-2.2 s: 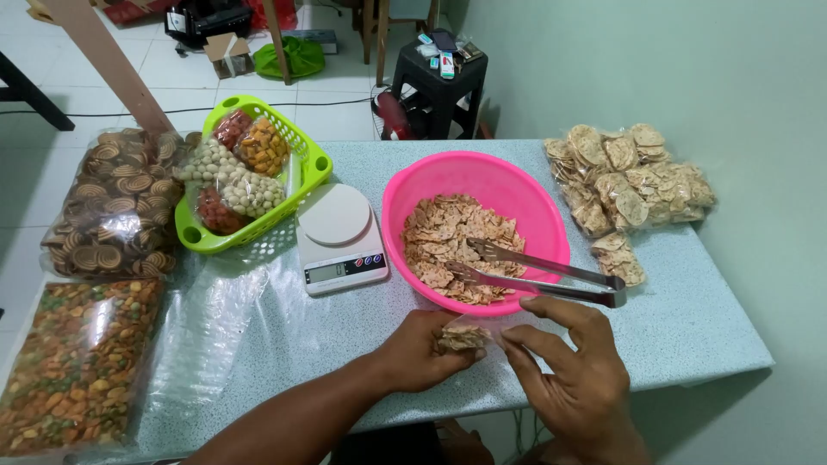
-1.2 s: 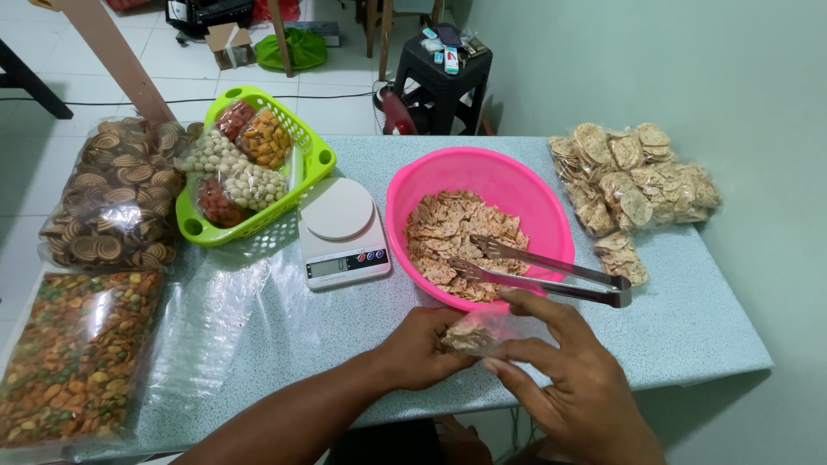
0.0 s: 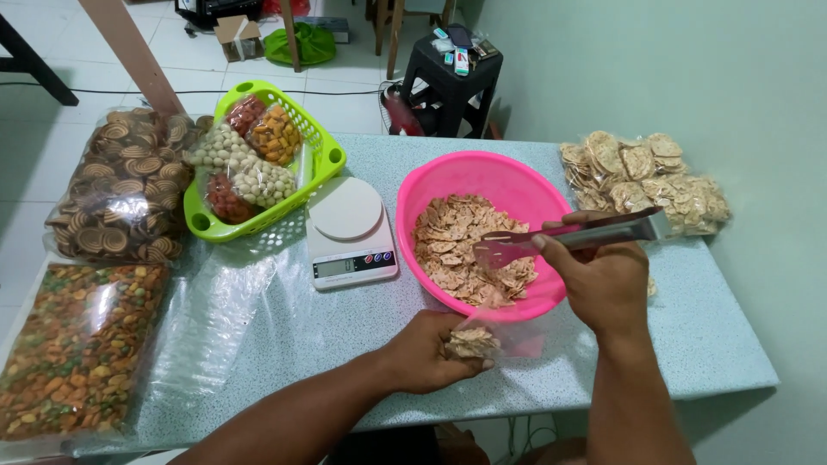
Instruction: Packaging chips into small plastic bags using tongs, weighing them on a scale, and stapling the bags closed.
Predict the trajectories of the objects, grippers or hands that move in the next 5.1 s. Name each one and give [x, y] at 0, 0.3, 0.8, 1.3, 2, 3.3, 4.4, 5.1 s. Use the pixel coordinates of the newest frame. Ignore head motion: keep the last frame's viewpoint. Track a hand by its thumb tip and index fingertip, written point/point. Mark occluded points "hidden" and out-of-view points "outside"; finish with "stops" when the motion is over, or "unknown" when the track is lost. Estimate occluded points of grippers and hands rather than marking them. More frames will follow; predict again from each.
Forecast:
metal tongs: [572, 236] [588, 237] [553, 235] [697, 247] [680, 314] [627, 348] [611, 347] [615, 350]
small plastic bag of chips: [476, 341] [478, 344] [475, 344] [473, 339] [476, 335] [499, 345] [354, 201] [351, 205]
left hand: [488, 368]/[486, 352] [488, 372]/[492, 354] [487, 372]/[489, 355] [487, 365]/[485, 353] [488, 363]/[487, 352] [508, 369]/[518, 339] [332, 214]/[324, 212] [308, 243]/[285, 245]
right hand: [540, 239]/[558, 227] [556, 240]/[577, 218] [520, 242]/[526, 233] [683, 235]/[698, 221] [655, 315]/[678, 277] [638, 347]/[625, 332] [610, 346]/[604, 326] [616, 350]/[606, 326]

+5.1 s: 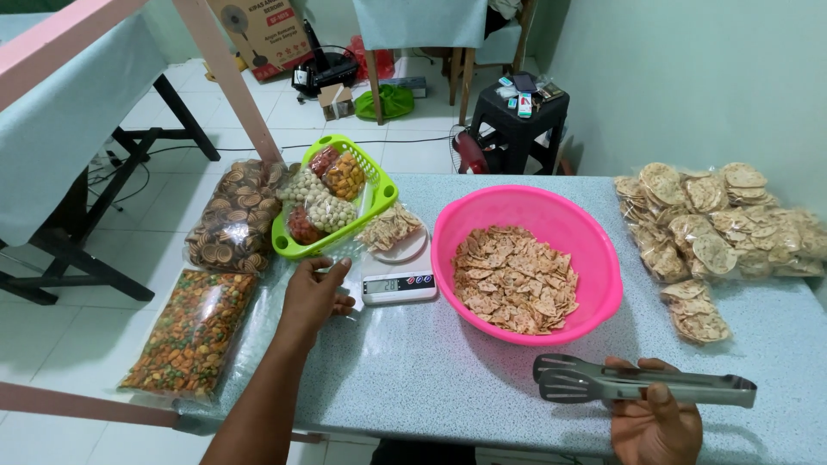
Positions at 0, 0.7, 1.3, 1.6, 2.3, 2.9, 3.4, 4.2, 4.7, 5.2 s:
metal tongs: [642, 384] [641, 386] [662, 431] [609, 433] [644, 424] [646, 391] [638, 323] [595, 278] [661, 264] [660, 260]
small plastic bag of chips: [386, 230] [386, 230] [404, 330] [461, 422] [519, 386] [511, 380] [509, 387] [503, 381] stops
left hand: [347, 258]/[333, 262] [352, 256]/[347, 270] [382, 310]/[390, 314] [468, 386]/[471, 391] [538, 426]/[534, 406] [515, 408]/[526, 382] [508, 409]/[520, 386] [505, 406]/[513, 386] stops
right hand: [652, 388]/[645, 363] [655, 389]/[644, 363] [667, 417]/[644, 409] [552, 431]/[541, 411] [575, 403]/[589, 397] [585, 395]/[575, 365] [580, 343]/[641, 377] [558, 309]/[562, 276] [600, 271]/[625, 257] [598, 259]/[631, 244]

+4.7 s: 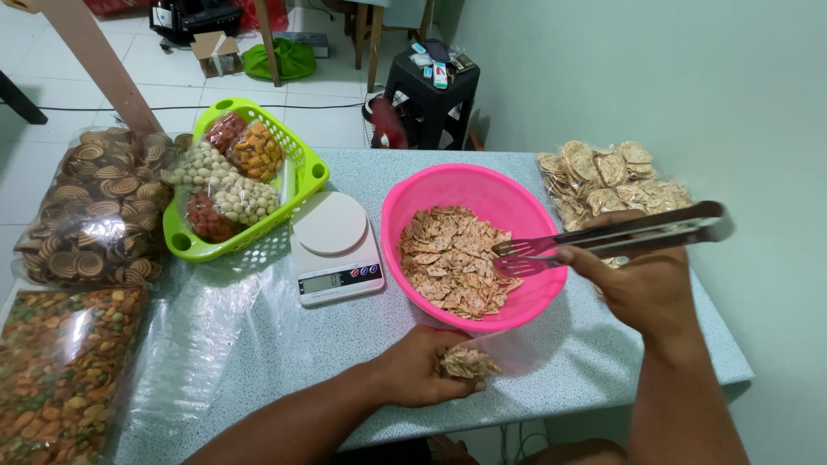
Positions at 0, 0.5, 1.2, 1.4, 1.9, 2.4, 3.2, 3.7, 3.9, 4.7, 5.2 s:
metal tongs: [607, 239] [609, 236] [518, 224] [535, 225] [680, 276] [653, 255] [527, 285] stops
small plastic bag of chips: [468, 362] [468, 362] [469, 370] [470, 366] [466, 355] [466, 351] [461, 348] [479, 370] [500, 369] [495, 385] [480, 385]
left hand: [480, 389]/[483, 370] [478, 390]/[480, 369] [474, 397]/[472, 378] [475, 395]/[477, 371] [475, 387]/[478, 367] [476, 385]/[482, 364] [483, 378]/[480, 363] [499, 395]/[501, 364] [494, 366]/[499, 353] [483, 371]/[478, 334] [465, 359]/[465, 333]
right hand: [563, 251]/[583, 236] [563, 240]/[591, 223] [487, 235]/[498, 235] [501, 234]/[511, 235] [684, 276]/[713, 238] [614, 252]/[628, 244] [659, 380]/[658, 354] [509, 372]/[505, 362] [528, 378]/[522, 369] [518, 410]/[519, 394] [492, 408]/[495, 375]

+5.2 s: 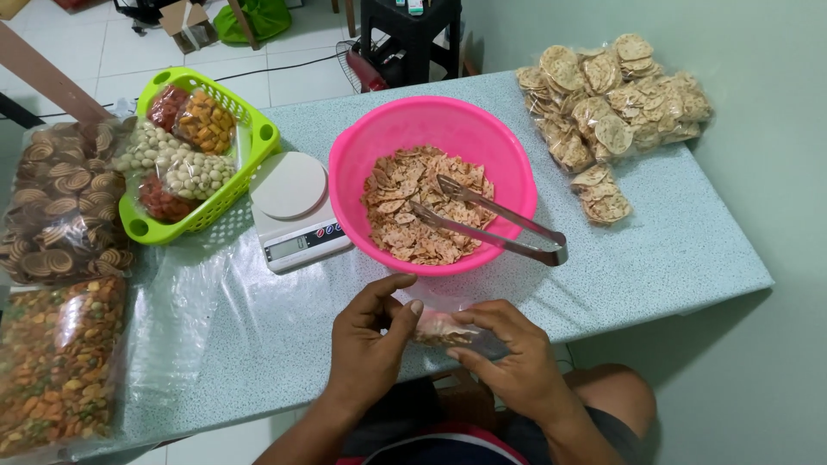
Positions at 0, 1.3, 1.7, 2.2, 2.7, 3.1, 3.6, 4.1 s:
left hand: [417, 307]/[417, 280] [420, 336]/[391, 284] [414, 329]/[386, 278] [417, 322]/[393, 274] [425, 325]/[396, 269] [414, 315]/[403, 282] [444, 364]/[429, 316] [437, 355]/[426, 311]
right hand: [453, 351]/[454, 319] [473, 336]/[472, 323] [469, 335]/[465, 323] [469, 324]/[466, 316] [480, 322]/[497, 322] [453, 350]/[458, 306] [451, 355]/[450, 311] [463, 349]/[462, 317]

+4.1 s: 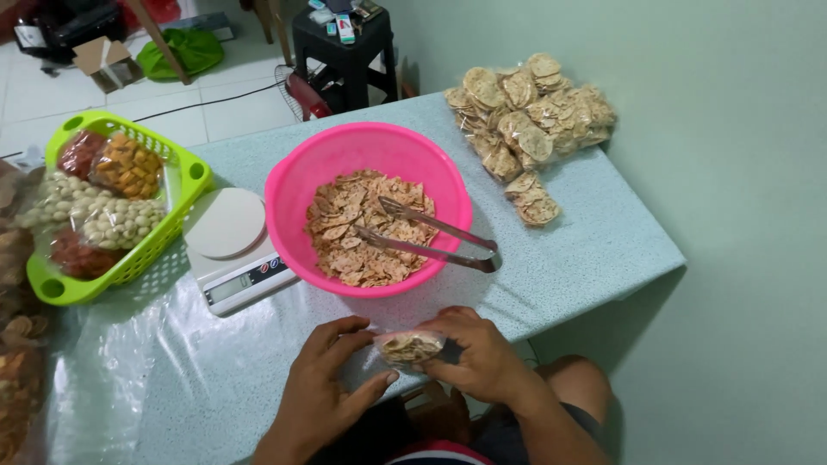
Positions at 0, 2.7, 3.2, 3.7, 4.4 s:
small plastic bag of chips: [410, 346] hidden hidden hidden [523, 204]
small empty clear plastic bag: hidden [86, 418] [111, 424] [245, 421] [349, 421]
left hand: [392, 377]/[377, 334] [96, 434]/[80, 424] [93, 411]/[80, 387] [223, 375]/[237, 365] [339, 392]/[321, 363]

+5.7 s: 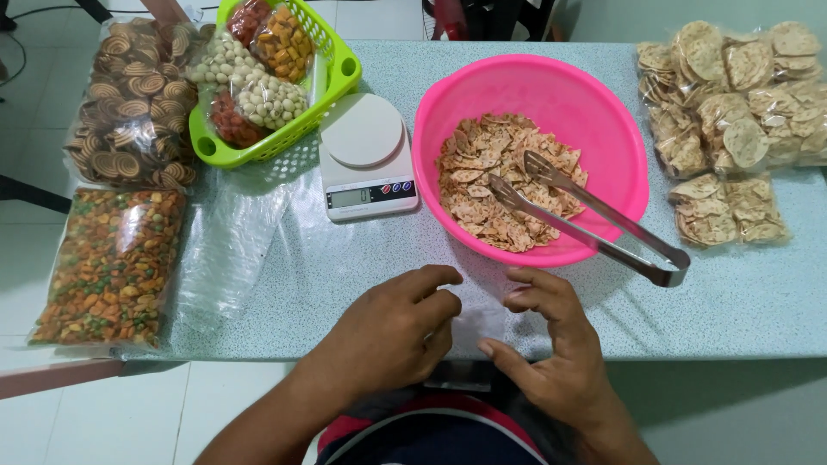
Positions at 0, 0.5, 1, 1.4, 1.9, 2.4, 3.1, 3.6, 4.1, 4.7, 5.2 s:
metal tongs: [591, 220] [591, 220] [591, 220] [582, 203] [599, 179] [666, 156] [609, 119] [690, 118] [721, 150] [695, 156] [621, 147]
small empty clear plastic bag: [473, 336] [463, 354] [444, 366] [369, 282] [418, 325] [443, 329] [443, 304] [461, 272] [482, 278] [479, 285] [483, 293]
left hand: [446, 321]/[451, 314] [448, 336]/[445, 326] [436, 318]/[448, 305] [348, 257]/[373, 239] [398, 297]/[418, 272] [419, 290]/[447, 264] [398, 293]/[435, 261] [410, 281]/[427, 279] [430, 283]/[447, 271] [437, 290]/[453, 275] [447, 296]/[462, 284]
right hand: [484, 343]/[510, 296] [471, 348]/[469, 343] [547, 337]/[590, 321] [576, 223]/[633, 191] [555, 204]/[574, 176] [605, 165]/[623, 148] [567, 132]/[597, 120] [637, 126]/[654, 114] [661, 166]/[689, 127] [620, 207]/[636, 153] [553, 211]/[566, 197]

